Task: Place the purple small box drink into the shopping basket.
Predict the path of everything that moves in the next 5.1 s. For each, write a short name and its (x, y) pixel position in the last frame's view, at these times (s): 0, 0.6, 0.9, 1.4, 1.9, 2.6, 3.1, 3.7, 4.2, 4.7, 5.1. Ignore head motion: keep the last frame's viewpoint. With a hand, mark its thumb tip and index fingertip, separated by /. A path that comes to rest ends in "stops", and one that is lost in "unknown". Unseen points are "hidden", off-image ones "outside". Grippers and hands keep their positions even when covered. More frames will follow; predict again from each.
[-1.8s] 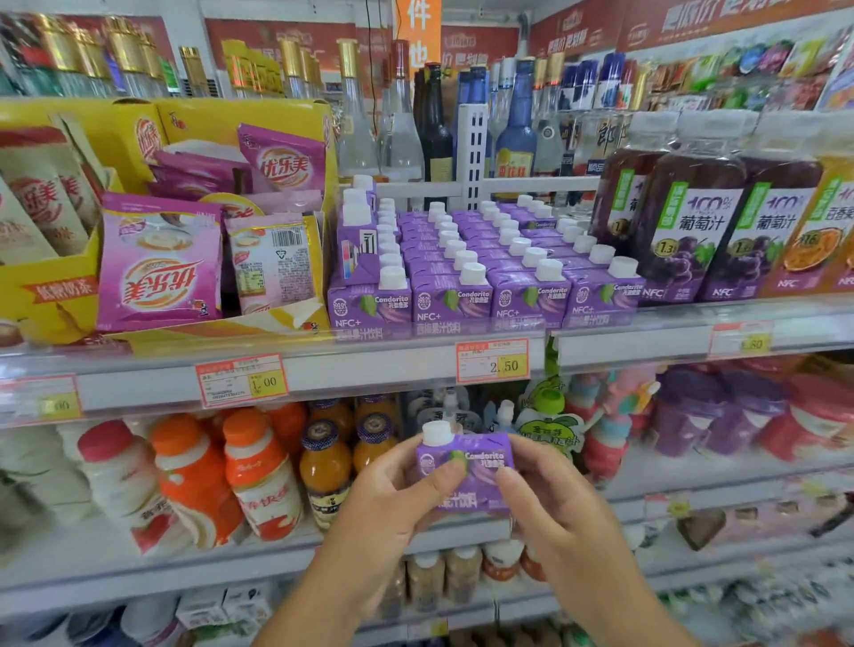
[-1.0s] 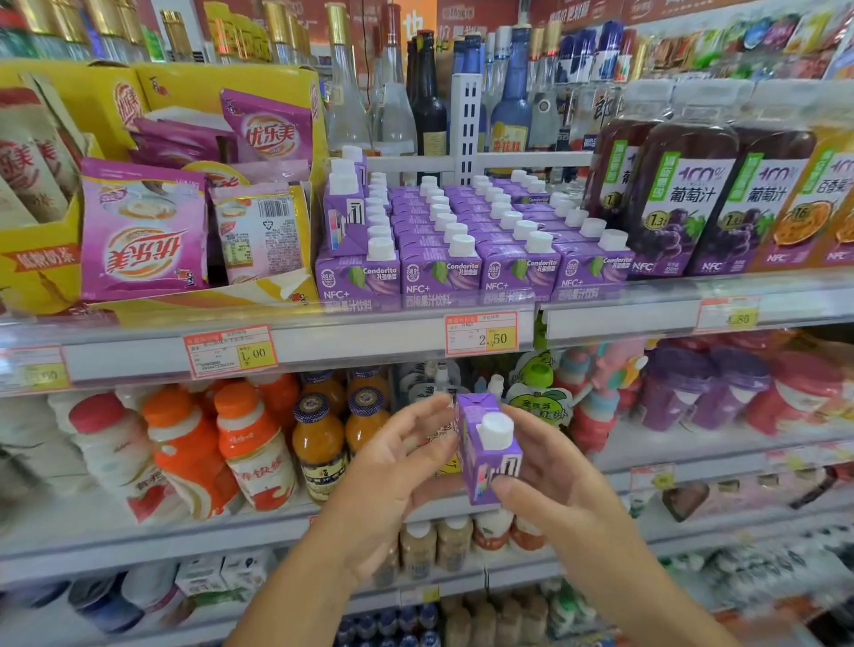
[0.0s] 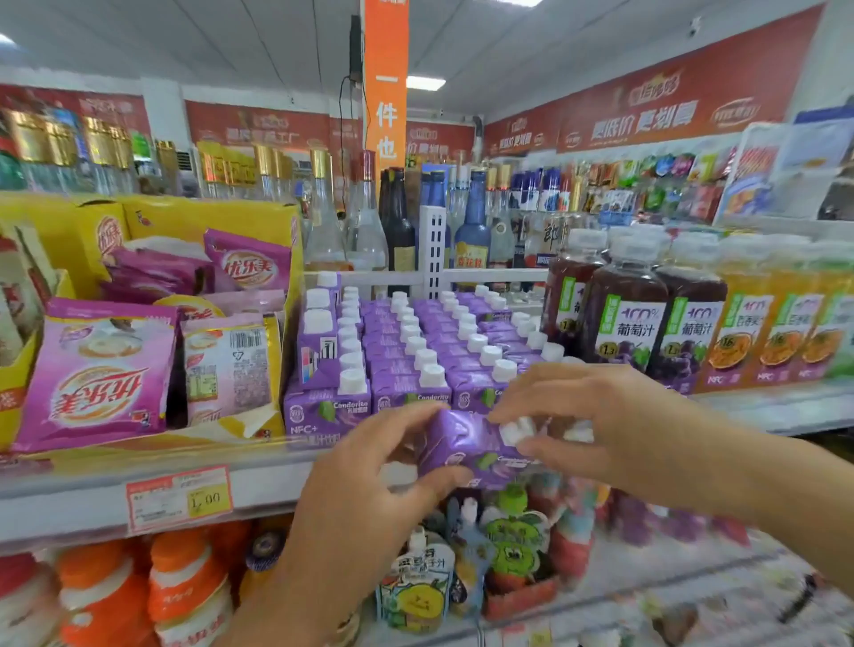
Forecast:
small purple drink carton: (478, 450) (492, 287) (500, 294) (497, 305) hidden hidden hidden hidden hidden hidden hidden
small purple drink carton: hidden hidden hidden hidden hidden (481, 284) (463, 399) (416, 561) (447, 578) (449, 587) (454, 585)
left hand: (479, 482)/(464, 416) (353, 399)/(315, 320) (352, 400)/(312, 322) (352, 397)/(312, 322) (352, 400)/(309, 326) (353, 399)/(308, 323) (368, 427)/(342, 354) (381, 563)/(386, 518) (412, 576)/(411, 533) (416, 626)/(412, 557) (415, 600)/(439, 576)
right hand: (511, 444)/(474, 425) (508, 259)/(491, 260) (512, 263)/(498, 270) (509, 291)/(496, 289) (509, 292)/(494, 298) (488, 253)/(476, 260) (473, 337)/(455, 349) (448, 569)/(455, 522) (420, 632)/(424, 551) (477, 588)/(464, 534) outside/(454, 518)

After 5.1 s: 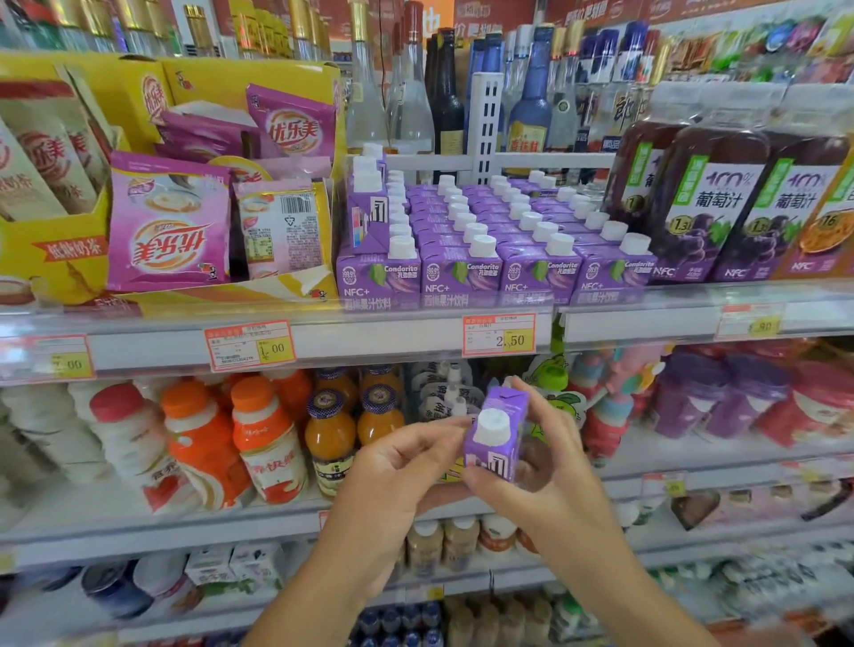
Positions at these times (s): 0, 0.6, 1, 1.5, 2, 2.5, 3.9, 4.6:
small purple drink carton: (496, 432) (478, 437) (523, 408) (576, 205) (546, 158) (540, 170) hidden hidden
small purple drink carton: hidden hidden hidden hidden hidden hidden (532, 179) (468, 308)
left hand: (461, 439)/(483, 426) (452, 469)/(450, 409) (506, 412)/(492, 371) (548, 241)/(532, 188) (393, 238)/(365, 168) (394, 248)/(361, 174) (397, 241)/(363, 175) (431, 314)/(410, 229)
right hand: (455, 477)/(499, 379) (504, 468)/(497, 414) (554, 375)/(532, 363) (600, 175)/(585, 177) (568, 120)/(554, 125) (565, 127)/(545, 129) (543, 154)/(539, 163) (492, 262)/(477, 259)

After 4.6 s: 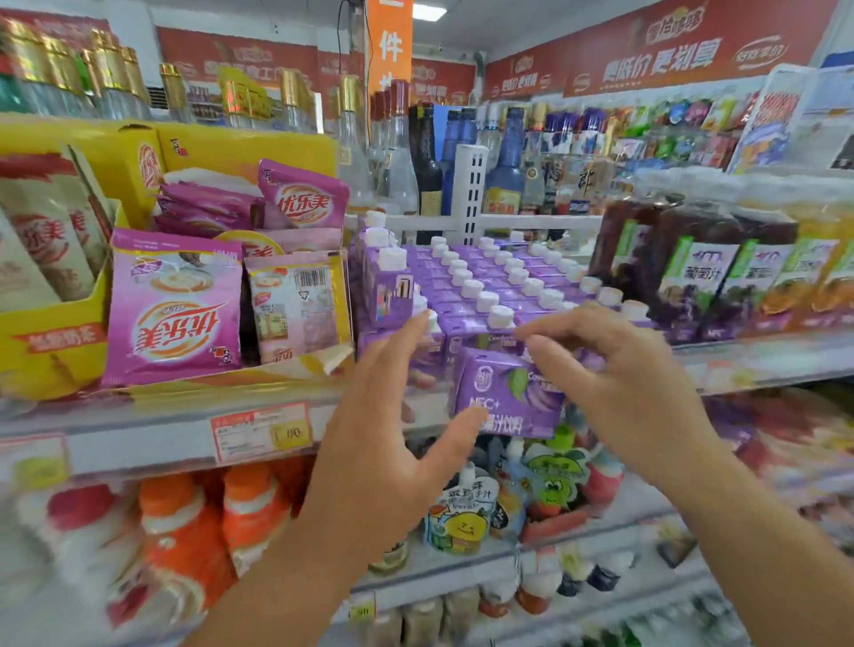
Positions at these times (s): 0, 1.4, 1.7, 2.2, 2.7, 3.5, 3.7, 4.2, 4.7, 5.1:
small purple drink carton: (508, 392) (466, 565) (472, 541) (491, 525) (497, 533) (537, 377) (541, 252) (523, 221) (516, 243) hidden
left hand: (486, 407)/(450, 316) (445, 580)/(454, 536) (443, 569)/(446, 522) (439, 529)/(471, 525) (470, 568)/(467, 504) (545, 417)/(519, 338) (488, 297)/(467, 233) (407, 310)/(385, 255) (409, 310)/(396, 243) (418, 267)/(408, 218)
right hand: (529, 345)/(516, 343) (504, 583)/(481, 534) (512, 551)/(491, 504) (446, 584)/(482, 478) (522, 554)/(506, 497) (596, 385)/(544, 361) (587, 238)/(555, 228) (554, 193)/(527, 192) (534, 226)/(520, 225) (532, 224)/(516, 228)

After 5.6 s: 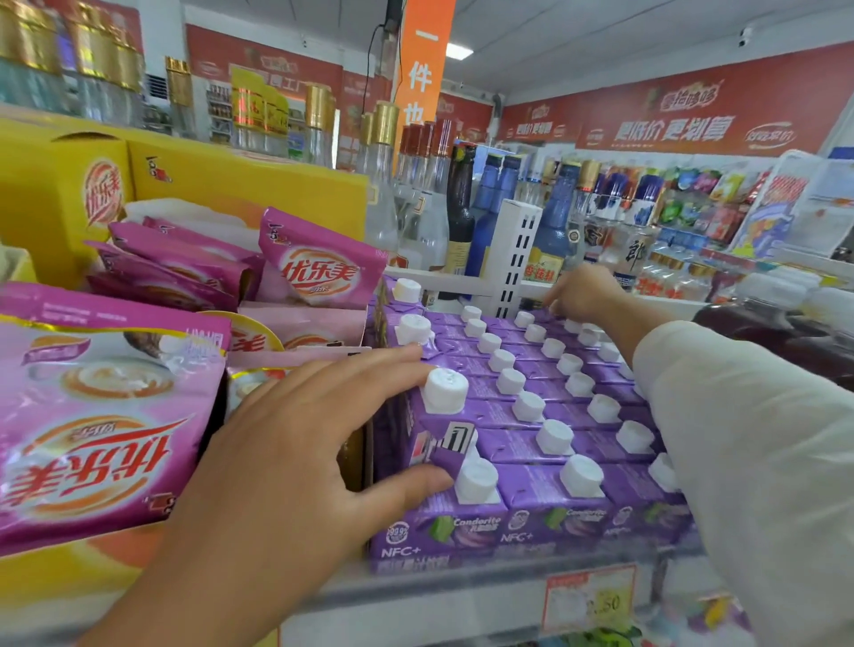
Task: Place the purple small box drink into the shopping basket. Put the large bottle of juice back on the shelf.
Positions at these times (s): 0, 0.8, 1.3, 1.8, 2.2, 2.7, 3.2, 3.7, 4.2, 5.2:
left hand: (467, 470)/(445, 354) outside/(593, 502) outside outside outside outside outside outside outside outside
right hand: (562, 303)/(547, 301) (725, 483)/(734, 490) outside outside outside outside outside outside outside outside

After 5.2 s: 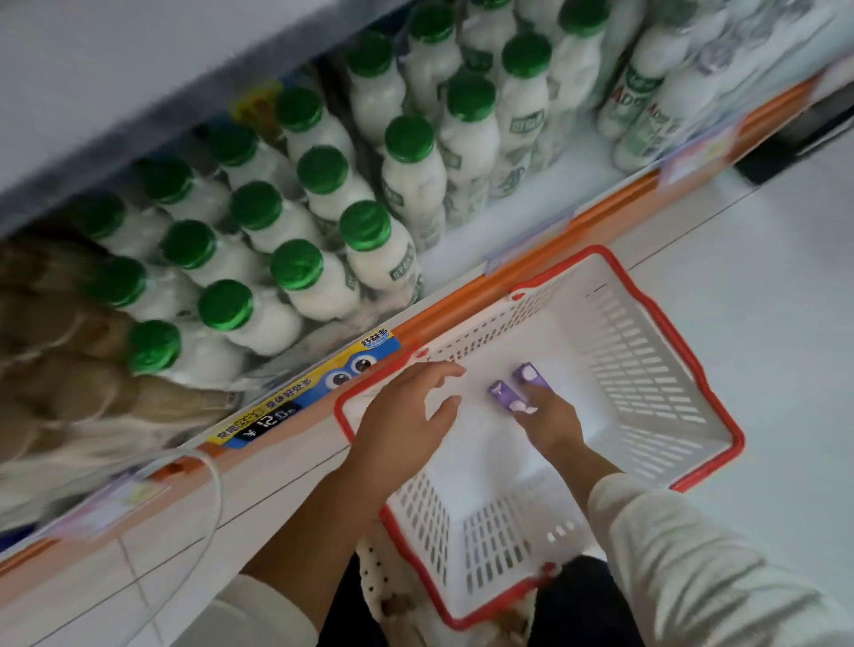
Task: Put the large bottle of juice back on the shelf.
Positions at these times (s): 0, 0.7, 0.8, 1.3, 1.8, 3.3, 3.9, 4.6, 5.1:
small purple drink carton: (506, 396) outside stops

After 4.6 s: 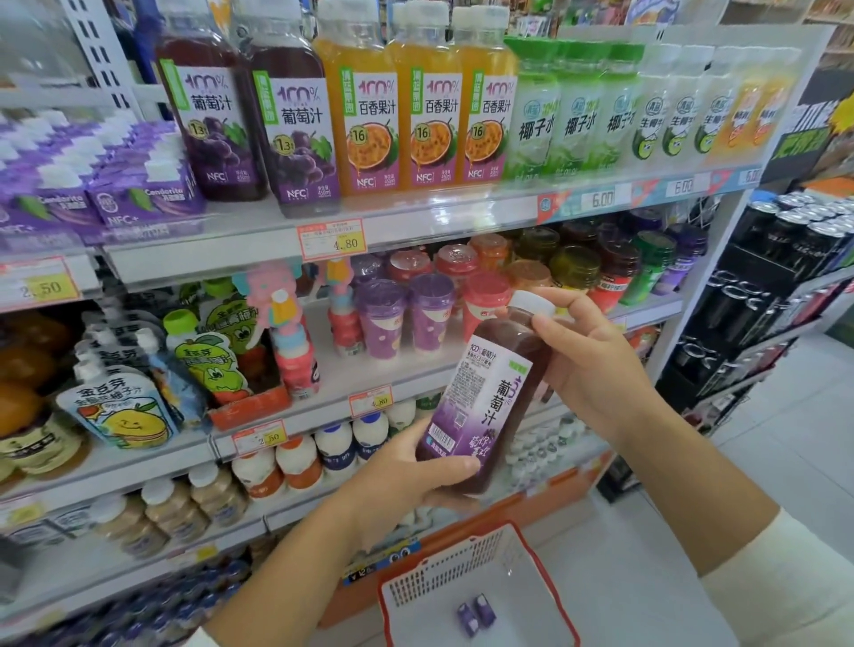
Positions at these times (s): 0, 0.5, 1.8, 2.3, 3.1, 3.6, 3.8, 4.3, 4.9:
large grape juice bottle: (484, 398) (501, 385) (350, 182) (187, 90) (205, 119) stops
large grape juice bottle: (211, 109) (211, 109) (211, 109) (211, 109) (211, 109) (202, 82) outside (177, 133) (398, 329)
left hand: (482, 466)/(478, 414) (476, 435)/(460, 388) (296, 237)/(265, 188) (156, 221)/(132, 172) (123, 175)/(143, 166) (119, 179)/(125, 150) (91, 165)/(85, 118) (125, 207)/(104, 139) (381, 373)/(374, 339)
right hand: (530, 317)/(526, 300) (544, 306)/(544, 293) (349, 63)/(332, 7) outside outside outside outside outside (397, 220)/(400, 217)

